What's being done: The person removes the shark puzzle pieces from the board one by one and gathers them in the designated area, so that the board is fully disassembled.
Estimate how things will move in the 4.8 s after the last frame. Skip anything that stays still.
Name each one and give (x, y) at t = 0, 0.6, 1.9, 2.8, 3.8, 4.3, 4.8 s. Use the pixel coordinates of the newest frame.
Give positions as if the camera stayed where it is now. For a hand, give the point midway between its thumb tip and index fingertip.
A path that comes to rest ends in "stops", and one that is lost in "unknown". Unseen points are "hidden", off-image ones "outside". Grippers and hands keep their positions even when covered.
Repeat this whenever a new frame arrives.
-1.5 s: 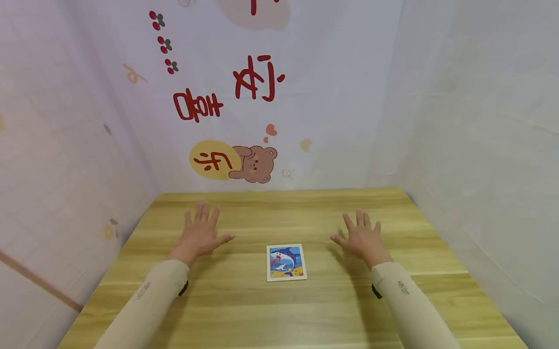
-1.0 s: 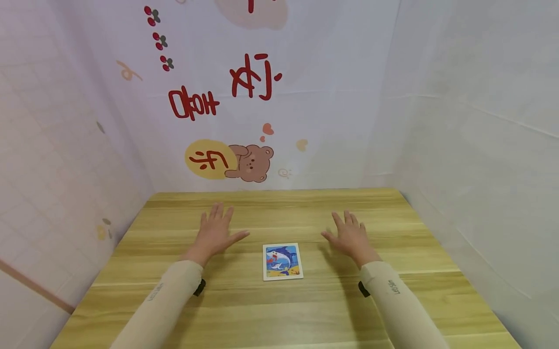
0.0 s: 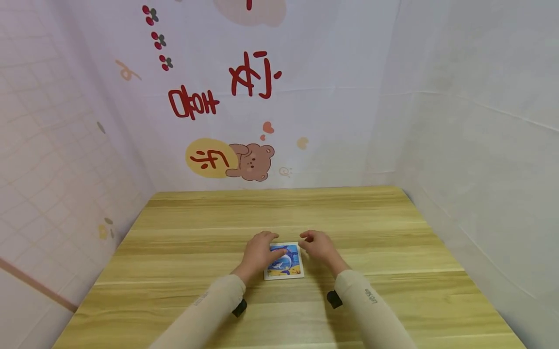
light blue corner puzzle piece: (293, 249) (293, 249) (290, 250) (312, 246) (353, 247) stops
left hand: (282, 246) (286, 255) (286, 256) (286, 257) (286, 257) (286, 256) (278, 254)
right hand: (300, 242) (295, 251) (293, 250) (316, 247) (358, 249) (359, 249) (336, 240)

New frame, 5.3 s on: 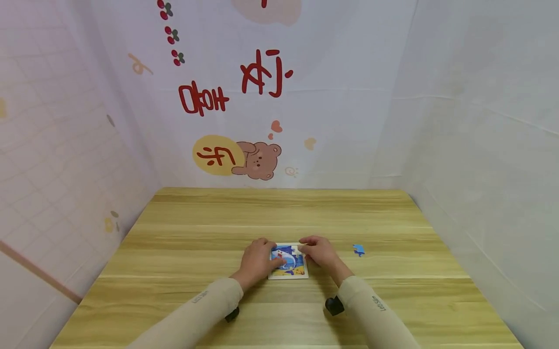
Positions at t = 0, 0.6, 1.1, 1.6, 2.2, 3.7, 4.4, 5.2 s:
dark blue shark-fin puzzle piece: (286, 249) (286, 249) (286, 249) (286, 248) (287, 248) (321, 246) (340, 247) (344, 249)
right hand: (300, 248) (294, 254) (295, 252) (290, 250) (290, 251) (326, 250) (345, 250) (349, 252)

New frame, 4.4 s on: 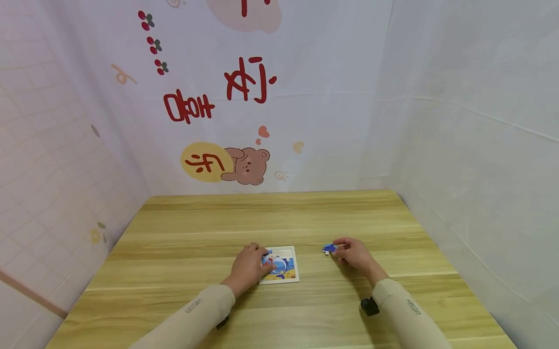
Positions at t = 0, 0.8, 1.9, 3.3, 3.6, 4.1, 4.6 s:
right hand: (335, 251) (338, 254) (277, 253) (267, 258) (267, 257) (267, 255) (271, 252)

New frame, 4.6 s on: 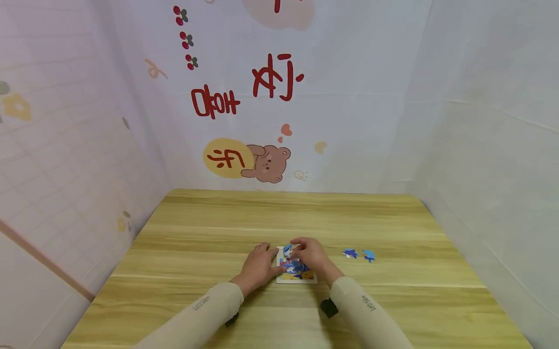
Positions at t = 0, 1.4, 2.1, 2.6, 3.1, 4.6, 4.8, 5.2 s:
blue and white corner puzzle piece: (288, 250) (332, 254) stops
left hand: (281, 262) (281, 263) (282, 262) (294, 265) (301, 270) stops
right hand: (291, 251) (337, 255) (329, 253) (312, 265) stops

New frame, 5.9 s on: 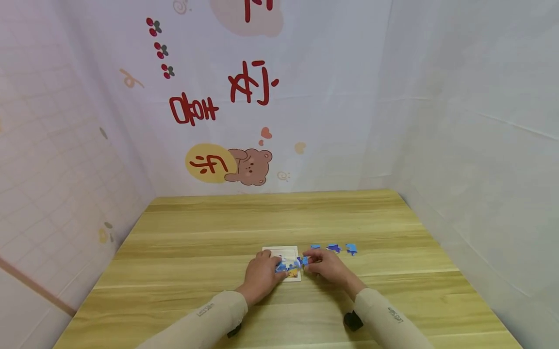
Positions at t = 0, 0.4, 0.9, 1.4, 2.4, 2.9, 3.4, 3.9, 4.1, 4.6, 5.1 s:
blue striped edge puzzle piece: (304, 262) (327, 265) (356, 265) stops
pale blue shark-belly puzzle piece: (283, 266) (283, 266) (283, 266) (283, 266) (283, 266) (283, 266) (280, 264) (280, 264) (280, 262) (281, 261) (300, 259)
right hand: (304, 263) (330, 267) (359, 266) (359, 268) (344, 258) (292, 257) (283, 266) (283, 265) (282, 266) (283, 261) (302, 259)

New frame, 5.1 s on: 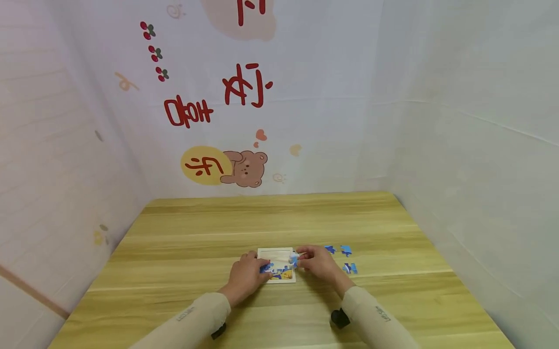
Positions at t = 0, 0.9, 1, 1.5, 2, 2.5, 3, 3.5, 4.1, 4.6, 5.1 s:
pale blue shark-belly puzzle piece: (294, 260) (327, 265) stops
left hand: (270, 272) (269, 273) (269, 273) (268, 273) (267, 274) (266, 273) (264, 270) (257, 269) stops
right hand: (296, 260) (330, 268) (331, 268) (333, 269) (333, 270) (328, 268) (298, 265) (272, 265) (268, 268) stops

